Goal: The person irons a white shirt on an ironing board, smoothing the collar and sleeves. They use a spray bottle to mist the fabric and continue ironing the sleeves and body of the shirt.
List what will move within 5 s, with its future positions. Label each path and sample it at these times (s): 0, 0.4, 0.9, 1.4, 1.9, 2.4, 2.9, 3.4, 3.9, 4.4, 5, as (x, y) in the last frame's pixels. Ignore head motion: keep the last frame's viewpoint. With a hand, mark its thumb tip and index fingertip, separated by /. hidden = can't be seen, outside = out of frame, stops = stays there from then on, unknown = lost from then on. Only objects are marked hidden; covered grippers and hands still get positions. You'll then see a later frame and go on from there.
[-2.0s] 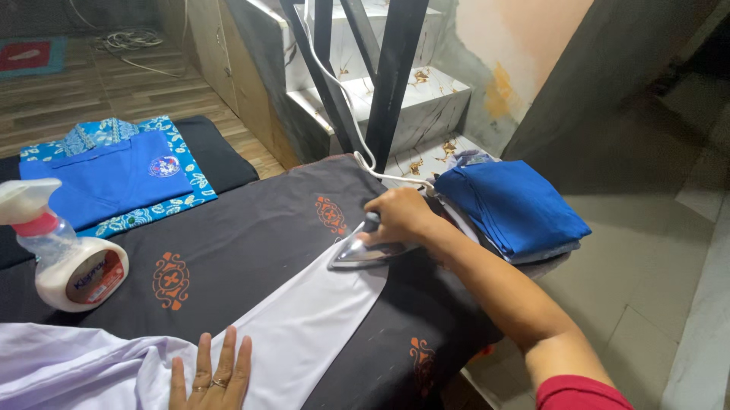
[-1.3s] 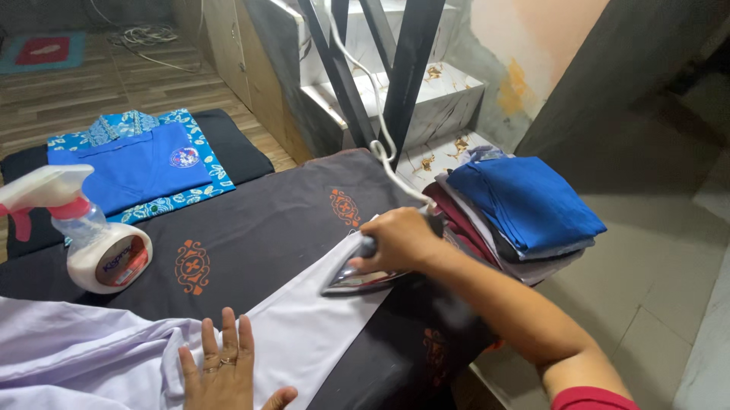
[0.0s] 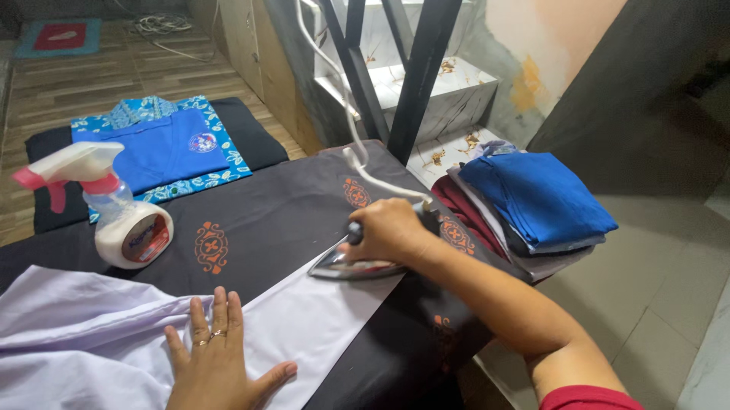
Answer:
clothes iron with white cord: (367, 252) (357, 256) (371, 247) (390, 234) (346, 259) (399, 240) (415, 276) (422, 216) (446, 253) (422, 215) (406, 263)
left hand: (294, 368)/(228, 296) (296, 364)/(229, 296) (289, 371)/(221, 303) (291, 366)/(220, 301) (297, 368)/(218, 302) (308, 376)/(239, 293) (314, 390)/(249, 308) (306, 379)/(250, 308) (306, 385)/(249, 313) (307, 386)/(253, 312) (302, 372)/(253, 307)
right hand: (342, 256)/(356, 230) (328, 259)/(348, 238) (346, 246)/(358, 222) (366, 238)/(379, 218) (320, 262)/(336, 236) (377, 237)/(390, 218) (383, 277)/(408, 258) (400, 191)/(422, 186) (419, 240)/(439, 230) (400, 193)/(423, 186) (389, 268)/(404, 247)

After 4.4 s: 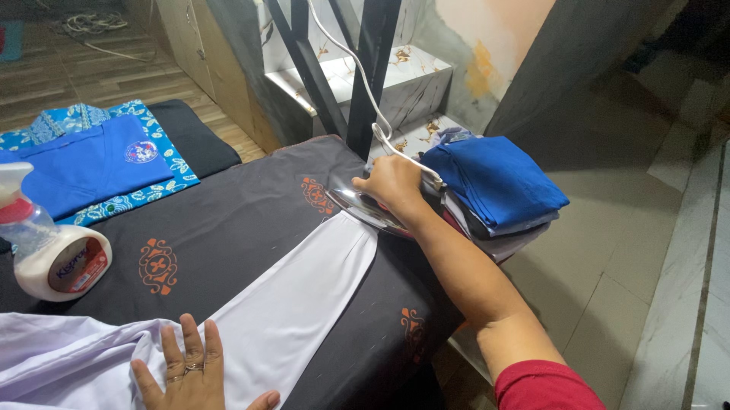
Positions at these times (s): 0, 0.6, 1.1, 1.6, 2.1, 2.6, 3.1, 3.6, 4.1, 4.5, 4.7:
clothes iron with white cord: (379, 205) (362, 256) (381, 229) (312, 260) (361, 231) (293, 264) (351, 231) (323, 251) (305, 261) (312, 263) (344, 238)
left hand: (268, 394)/(203, 327) (263, 380)/(203, 322) stops
right hand: (354, 185)/(377, 175) (344, 263)/(359, 241) (360, 231)/(368, 203) (275, 259)/(298, 238) (334, 231)/(349, 205) (262, 265)/(283, 239) (331, 233)/(341, 208) (296, 253)/(316, 230) (273, 265)/(291, 238) (287, 275)/(298, 242) (317, 246)/(328, 211)

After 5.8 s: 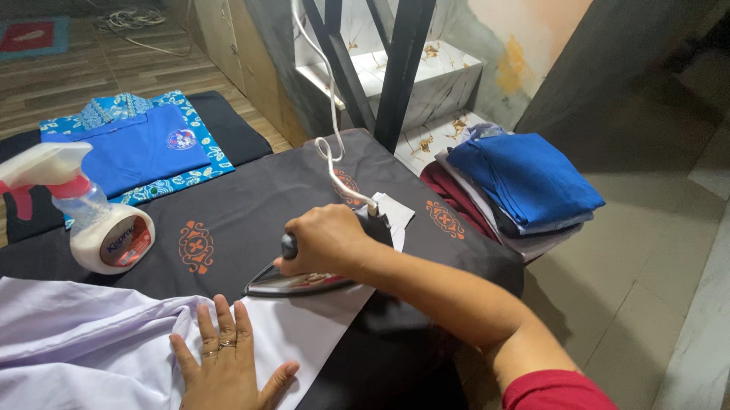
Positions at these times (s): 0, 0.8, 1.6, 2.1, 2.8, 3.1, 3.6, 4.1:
clothes iron with white cord: (313, 266) (386, 221) (300, 279) (271, 337) (263, 350) (264, 342) (261, 321) (264, 299)
left hand: (294, 366)/(233, 307) (290, 369)/(230, 307) (221, 406)/(201, 297) (205, 391)/(186, 284) (203, 393)/(153, 297) (202, 395)/(154, 298) (203, 396)/(157, 298) (199, 399)/(151, 294)
right hand: (281, 268)/(299, 246) (363, 222)/(374, 195) (274, 291)/(287, 261) (278, 372)/(269, 343) (266, 383)/(261, 350) (263, 378)/(267, 341) (252, 353)/(260, 318) (245, 319)/(259, 287)

